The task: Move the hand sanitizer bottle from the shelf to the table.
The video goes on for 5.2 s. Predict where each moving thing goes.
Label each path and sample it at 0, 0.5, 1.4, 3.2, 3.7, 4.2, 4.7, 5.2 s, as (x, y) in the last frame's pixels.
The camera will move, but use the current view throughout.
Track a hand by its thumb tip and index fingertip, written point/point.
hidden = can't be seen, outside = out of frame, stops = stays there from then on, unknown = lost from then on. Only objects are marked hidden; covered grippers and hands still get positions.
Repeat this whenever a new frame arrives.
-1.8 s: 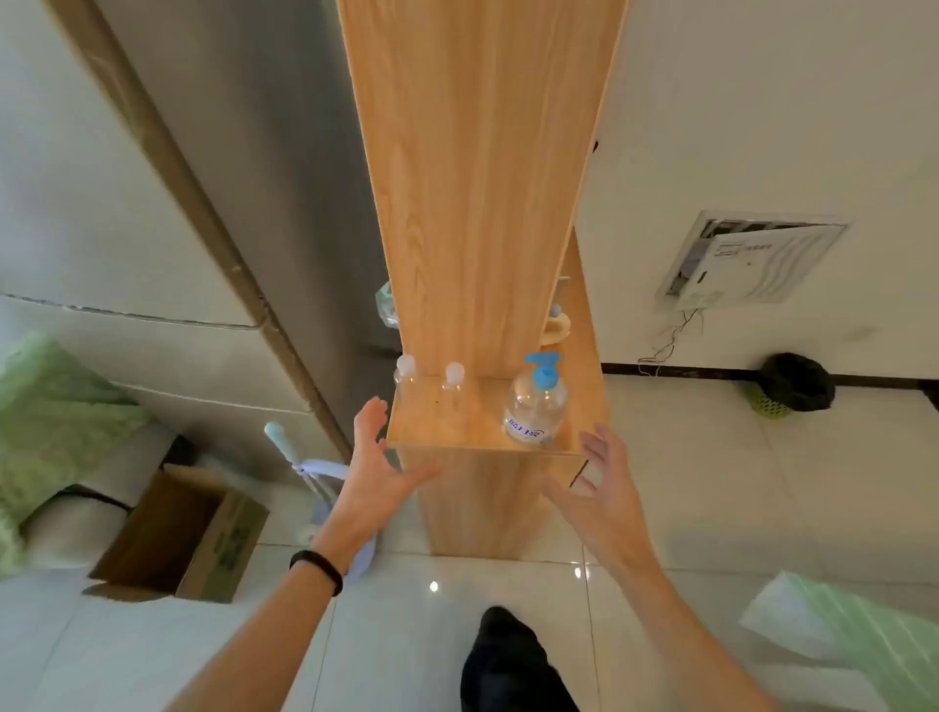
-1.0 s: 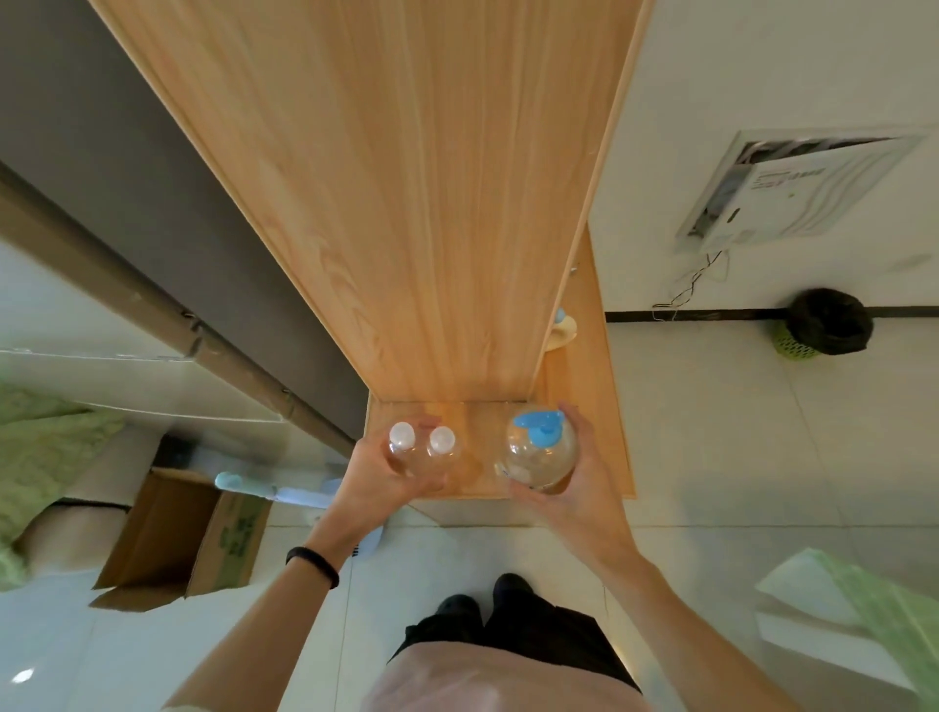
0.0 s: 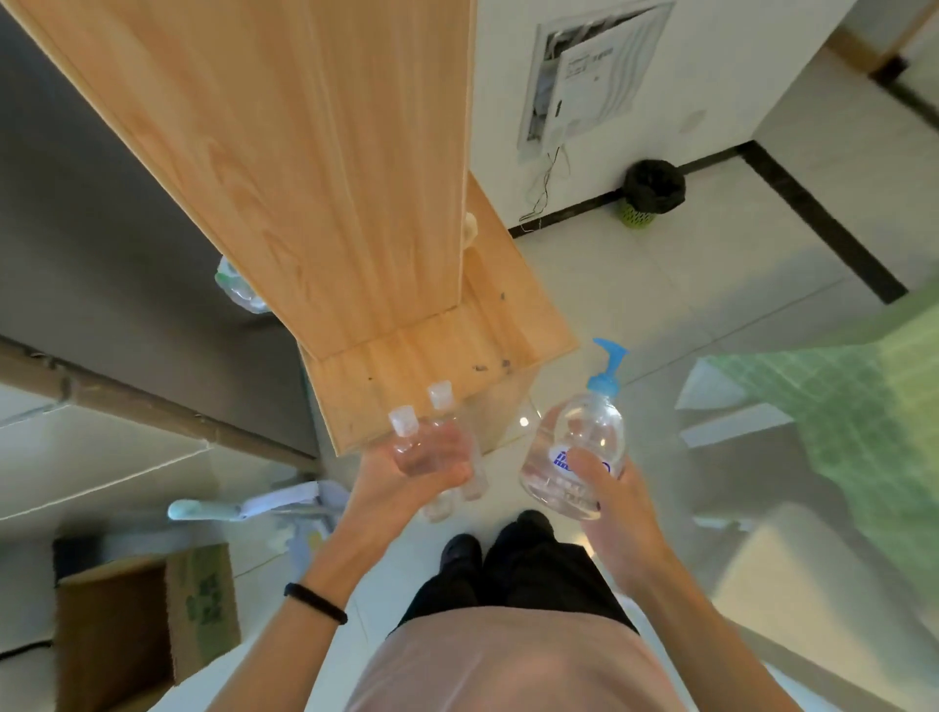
hand sanitizer bottle with blue pump: (577, 448) outside outside outside outside outside outside outside
small clear plastic bottle: (420, 467) (615, 653) outside outside outside outside outside outside
small clear plastic bottle: (456, 446) (654, 646) outside outside outside outside outside outside
small translucent white cap: (403, 420) (641, 600) outside outside outside outside outside outside
small translucent white cap: (442, 395) (682, 595) outside outside outside outside outside outside
left hand: (470, 470)/(463, 435) (661, 682)/(646, 619) outside outside outside outside outside outside
right hand: (556, 458)/(544, 440) outside/(796, 703) outside outside outside outside outside outside

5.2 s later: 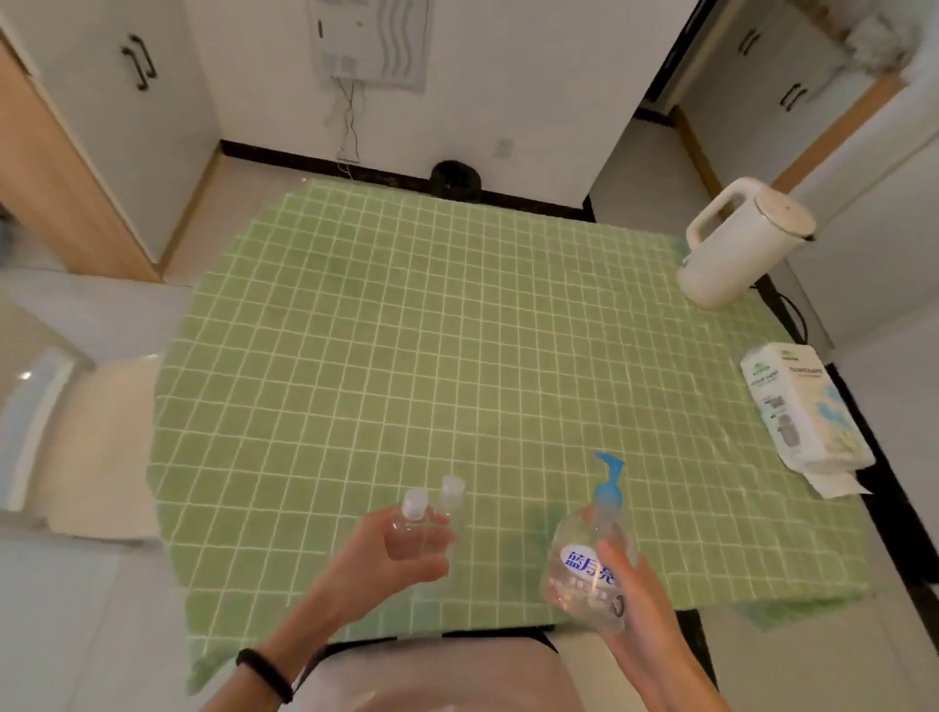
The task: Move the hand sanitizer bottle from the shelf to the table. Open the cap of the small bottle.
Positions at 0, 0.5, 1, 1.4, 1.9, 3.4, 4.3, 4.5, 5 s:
hand sanitizer bottle with blue pump: (591, 561) (661, 444) (695, 424) stops
small clear plastic bottle: (411, 540) (570, 446) (618, 428) (620, 422) (616, 430) (640, 478) (640, 477) (640, 472) (550, 419)
small clear plastic bottle: (443, 531) (598, 441) (648, 435) stops
small translucent white cap: (415, 502) (572, 431) (627, 415) (631, 402) (627, 408) (680, 474) (685, 472) (703, 466) (731, 438)
small translucent white cap: (452, 489) (611, 421) (667, 423) (664, 413) (672, 420) stops
left hand: (444, 574)/(440, 529) (599, 458)/(593, 431) (634, 450)/(641, 425) (636, 446)/(637, 419) (610, 450)/(609, 424) (654, 490)/(653, 467) (652, 491)/(654, 466) (648, 488)/(650, 465) (559, 421)/(553, 402)
right hand: (578, 546)/(572, 517) (648, 464)/(664, 417) (683, 440)/(702, 401) (690, 455)/(704, 403) (739, 465)/(733, 464) (673, 471)/(674, 471) (675, 476)/(674, 460) (685, 463)/(696, 458) (725, 432)/(734, 423)

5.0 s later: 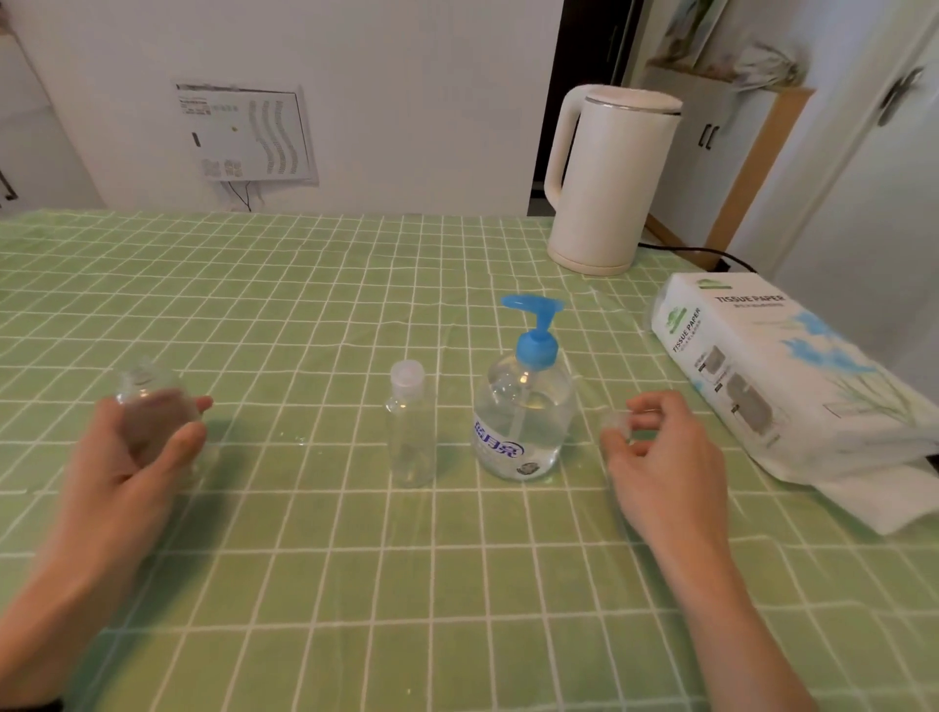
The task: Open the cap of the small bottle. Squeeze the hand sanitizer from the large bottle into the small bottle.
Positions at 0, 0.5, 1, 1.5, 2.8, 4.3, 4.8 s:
hand sanitizer bottle with blue pump: (524, 414) (524, 414) (524, 414) (524, 414) (524, 414) (524, 414) (505, 398)
small clear plastic bottle: (412, 430) (412, 430) (404, 425) (380, 449) (369, 434) (418, 334) (433, 334)
small translucent white cap: (408, 377) (408, 377) (405, 375) (431, 402) (667, 297) (632, 415) (632, 415)
left hand: (191, 429)/(185, 393) (178, 410)/(56, 352) (433, 439)/(410, 387) (415, 470)/(412, 408) (389, 477)/(389, 401) (440, 365)/(426, 310) (445, 363)/(442, 303)
right hand: (613, 423)/(624, 401) (666, 386)/(676, 365) (373, 391)/(389, 355) (428, 406)/(414, 387) (661, 296)/(671, 278) (540, 275)/(489, 352) (541, 273)/(503, 354)

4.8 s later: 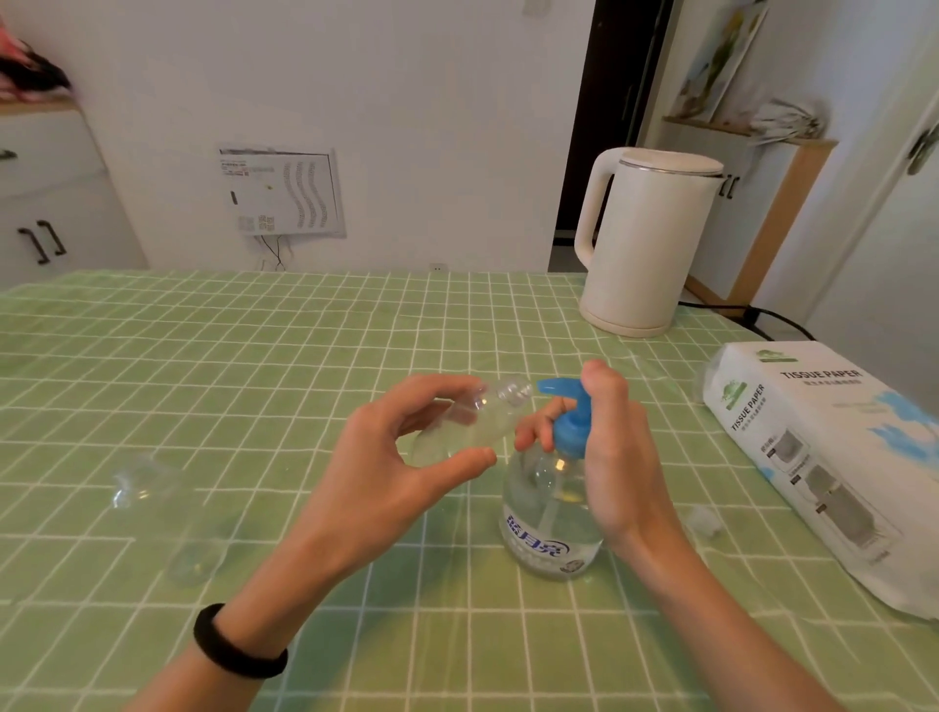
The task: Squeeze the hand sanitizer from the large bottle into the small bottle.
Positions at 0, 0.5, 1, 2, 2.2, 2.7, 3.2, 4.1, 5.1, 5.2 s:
hand sanitizer bottle with blue pump: (553, 502) (538, 491) (534, 490) (533, 492) (532, 491) (537, 492) (537, 492) (534, 498) stops
left hand: (483, 457)/(480, 389) (494, 447)/(488, 376) (489, 454)/(486, 378) (497, 465)/(485, 400) stops
right hand: (598, 364)/(553, 453) (571, 372)/(548, 449) (582, 356)/(547, 448) (571, 370)/(543, 450) (581, 356)/(540, 451) (573, 358)/(534, 452) (572, 362)/(544, 454) (565, 371)/(535, 456) (574, 360)/(541, 455) (571, 366)/(543, 453)

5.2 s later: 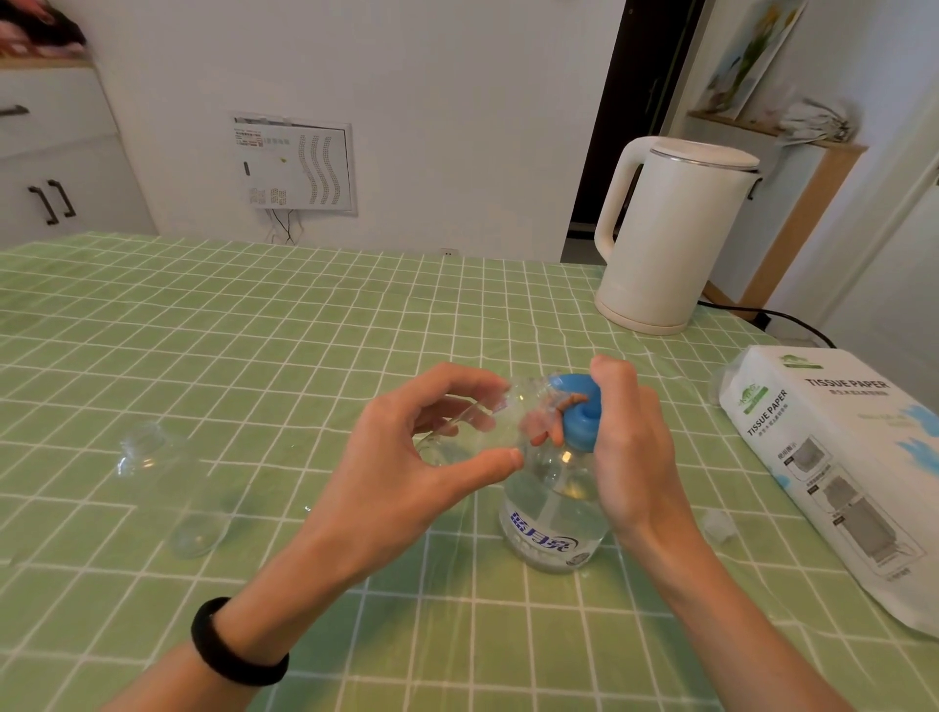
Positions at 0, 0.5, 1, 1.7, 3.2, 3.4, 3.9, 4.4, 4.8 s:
right hand: (597, 359)/(562, 446) (588, 361)/(561, 449) (595, 372)/(561, 451) (587, 373)/(559, 455) (603, 351)/(548, 446) (597, 356)/(544, 452) (590, 370)/(566, 455) stops

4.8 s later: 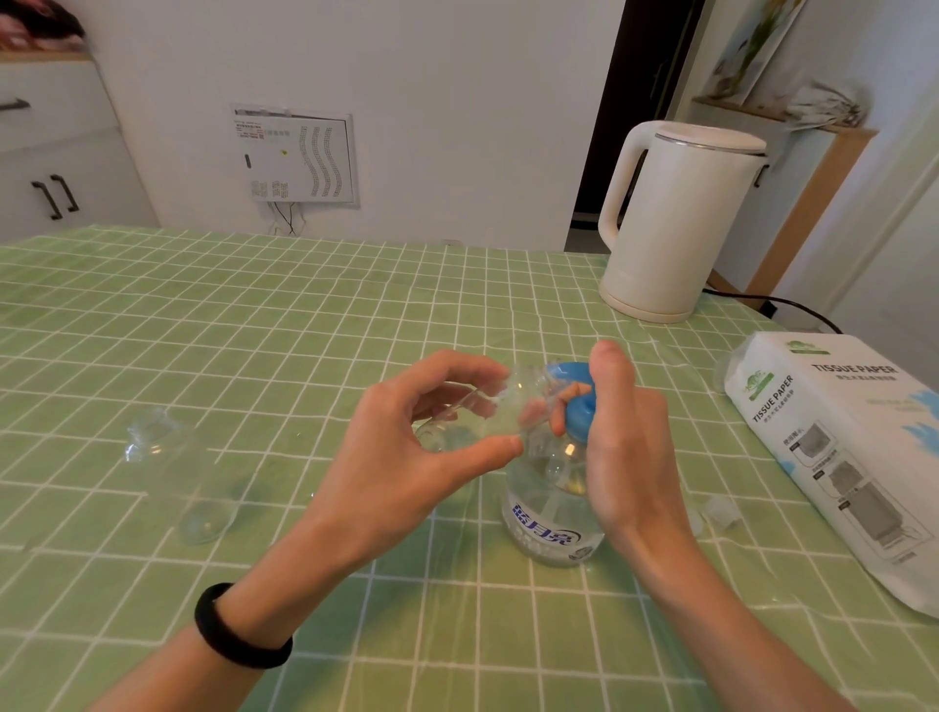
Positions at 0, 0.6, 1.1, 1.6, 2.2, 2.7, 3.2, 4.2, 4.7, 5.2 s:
right hand: (605, 343)/(564, 441) (603, 343)/(562, 441) (603, 344)/(567, 442) (593, 356)/(567, 441) (596, 350)/(563, 444) (595, 348)/(565, 444) (594, 355)/(563, 440) stops

